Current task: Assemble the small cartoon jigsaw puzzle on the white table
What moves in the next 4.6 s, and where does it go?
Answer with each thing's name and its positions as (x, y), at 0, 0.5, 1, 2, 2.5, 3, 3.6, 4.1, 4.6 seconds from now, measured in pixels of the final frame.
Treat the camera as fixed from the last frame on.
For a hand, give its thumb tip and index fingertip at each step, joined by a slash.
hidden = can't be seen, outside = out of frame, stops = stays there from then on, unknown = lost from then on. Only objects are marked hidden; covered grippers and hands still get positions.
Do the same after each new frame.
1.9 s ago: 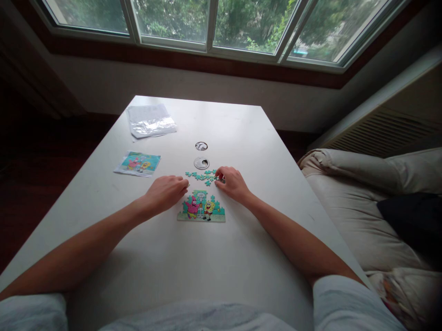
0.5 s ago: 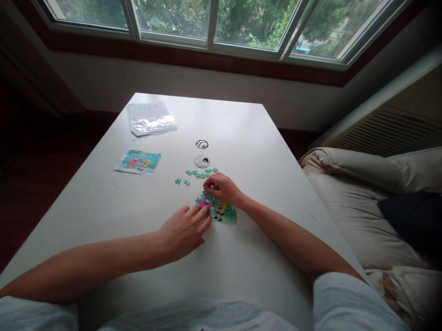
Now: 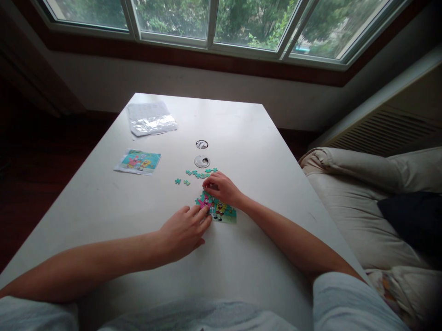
partly assembled cartoon jigsaw puzzle: (213, 207) (217, 209) (216, 208) (204, 206) (202, 209) stops
teal jigsaw piece: (178, 181) (178, 181) (178, 181) (178, 181) (178, 181) (182, 178) (183, 175) (183, 173) (186, 172)
left hand: (203, 240)/(211, 221) (205, 241)/(213, 219) (204, 241)/(213, 219) (201, 229)/(200, 220) (183, 198)/(176, 197) (185, 200)/(180, 194) (186, 187)/(185, 181) (184, 175)/(184, 170) (185, 176)/(188, 170)
right hand: (206, 189)/(205, 189) (205, 194)/(204, 195) (203, 194)/(203, 195) (220, 172)/(219, 172) (226, 168)/(224, 168) (221, 173)/(215, 167) (230, 174)/(226, 174) (226, 181)/(229, 178) (223, 173)/(220, 175)

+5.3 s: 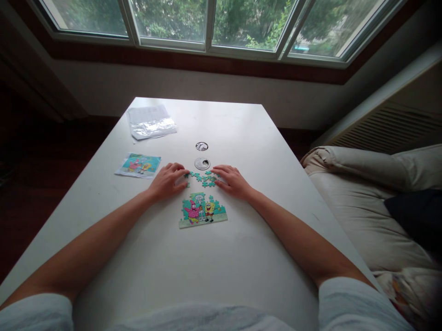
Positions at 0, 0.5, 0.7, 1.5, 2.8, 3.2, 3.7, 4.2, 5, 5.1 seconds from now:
partly assembled cartoon jigsaw puzzle: (202, 211) (202, 211) (202, 211) (202, 211) (202, 211) (202, 211) (201, 210) (200, 199) stops
teal jigsaw piece: (186, 176) (187, 178) (186, 176) (186, 178) (186, 179) (184, 180) (184, 193) stops
left hand: (187, 182)/(191, 174) (186, 179)/(192, 176) (186, 179)/(191, 173) (184, 179)/(187, 176) (184, 179)/(188, 178) (183, 182)/(185, 181) (184, 191)/(185, 191) (180, 199)/(180, 200) stops
right hand: (216, 181)/(210, 172) (213, 186)/(207, 176) (213, 186)/(207, 176) (209, 193)/(203, 185) (209, 192)/(204, 183) (209, 198)/(202, 185) (206, 216)/(196, 193) (205, 207)/(199, 188) (205, 204)/(200, 186) unknown

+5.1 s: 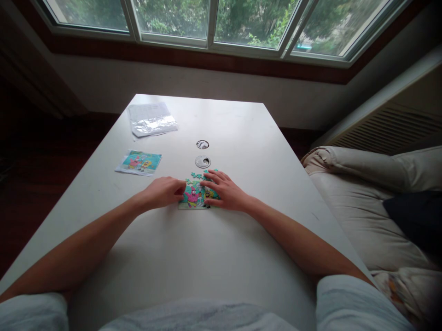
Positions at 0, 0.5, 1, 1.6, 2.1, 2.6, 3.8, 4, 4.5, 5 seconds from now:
partly assembled cartoon jigsaw puzzle: (201, 196) (201, 197) (201, 197) (202, 201) (205, 202) (202, 204) stops
teal jigsaw piece: hidden hidden (216, 172) (216, 172) (216, 172) (219, 171) (227, 171) stops
left hand: (182, 197)/(179, 196) (179, 197)/(175, 199) (179, 199)/(175, 201) (183, 205)/(181, 211) (200, 219)/(208, 213) (197, 216)/(203, 216) (196, 236)/(203, 225) stops

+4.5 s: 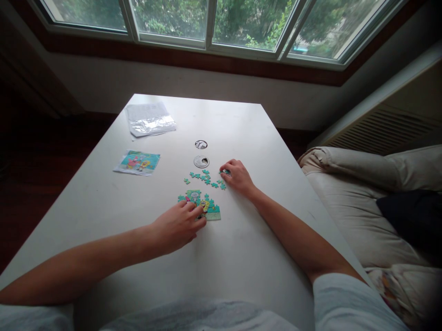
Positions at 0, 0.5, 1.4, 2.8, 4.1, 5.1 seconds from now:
teal jigsaw piece: (222, 176) (216, 175) (205, 192) (206, 192) hidden hidden
left hand: (195, 234)/(201, 223) (196, 234)/(202, 222) (198, 229)/(205, 216) (198, 229)/(205, 216) (200, 222)/(207, 204) (187, 182)/(190, 181)
right hand: (223, 174)/(220, 172) (218, 175)/(216, 173) (207, 193)/(205, 193) (205, 192)/(206, 193) (226, 168)/(224, 169) (215, 179)/(211, 177)

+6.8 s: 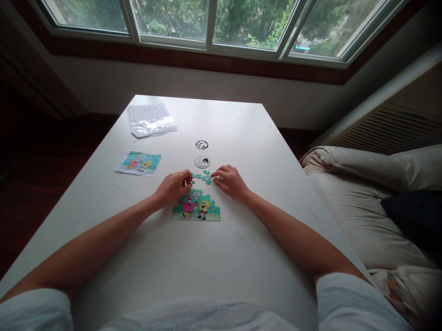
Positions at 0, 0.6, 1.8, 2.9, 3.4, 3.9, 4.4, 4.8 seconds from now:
teal jigsaw piece: (193, 182) (203, 189) (201, 193) hidden hidden hidden hidden hidden
left hand: (190, 186)/(190, 185) (201, 193)/(198, 193) (198, 197)/(199, 198) (199, 197)/(204, 195) (200, 202)/(208, 200) (200, 214)/(207, 196) (197, 211)/(203, 191) (197, 210)/(201, 195)
right hand: (214, 180)/(211, 179) (206, 186)/(207, 188) (204, 190)/(205, 191) (212, 179)/(213, 181) (225, 169)/(223, 171) (234, 172)/(229, 170) (228, 174)/(224, 172) (227, 176)/(225, 173)

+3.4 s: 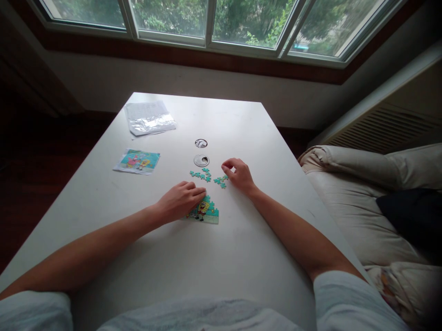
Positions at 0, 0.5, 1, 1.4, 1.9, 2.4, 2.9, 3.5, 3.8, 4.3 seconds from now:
left hand: (199, 200)/(207, 198) (200, 212)/(207, 195) (196, 209)/(203, 189) (196, 209)/(201, 193) (196, 209)/(201, 194) (195, 212)/(201, 196) (194, 212)/(198, 200) stops
right hand: (224, 167)/(223, 169) (233, 170)/(229, 169) (228, 172)/(223, 170) (226, 174)/(224, 171) (225, 174)/(223, 171) (228, 171)/(224, 171) (228, 180)/(224, 177) (225, 186)/(226, 185) (222, 189)/(223, 187) (219, 188)/(218, 186)

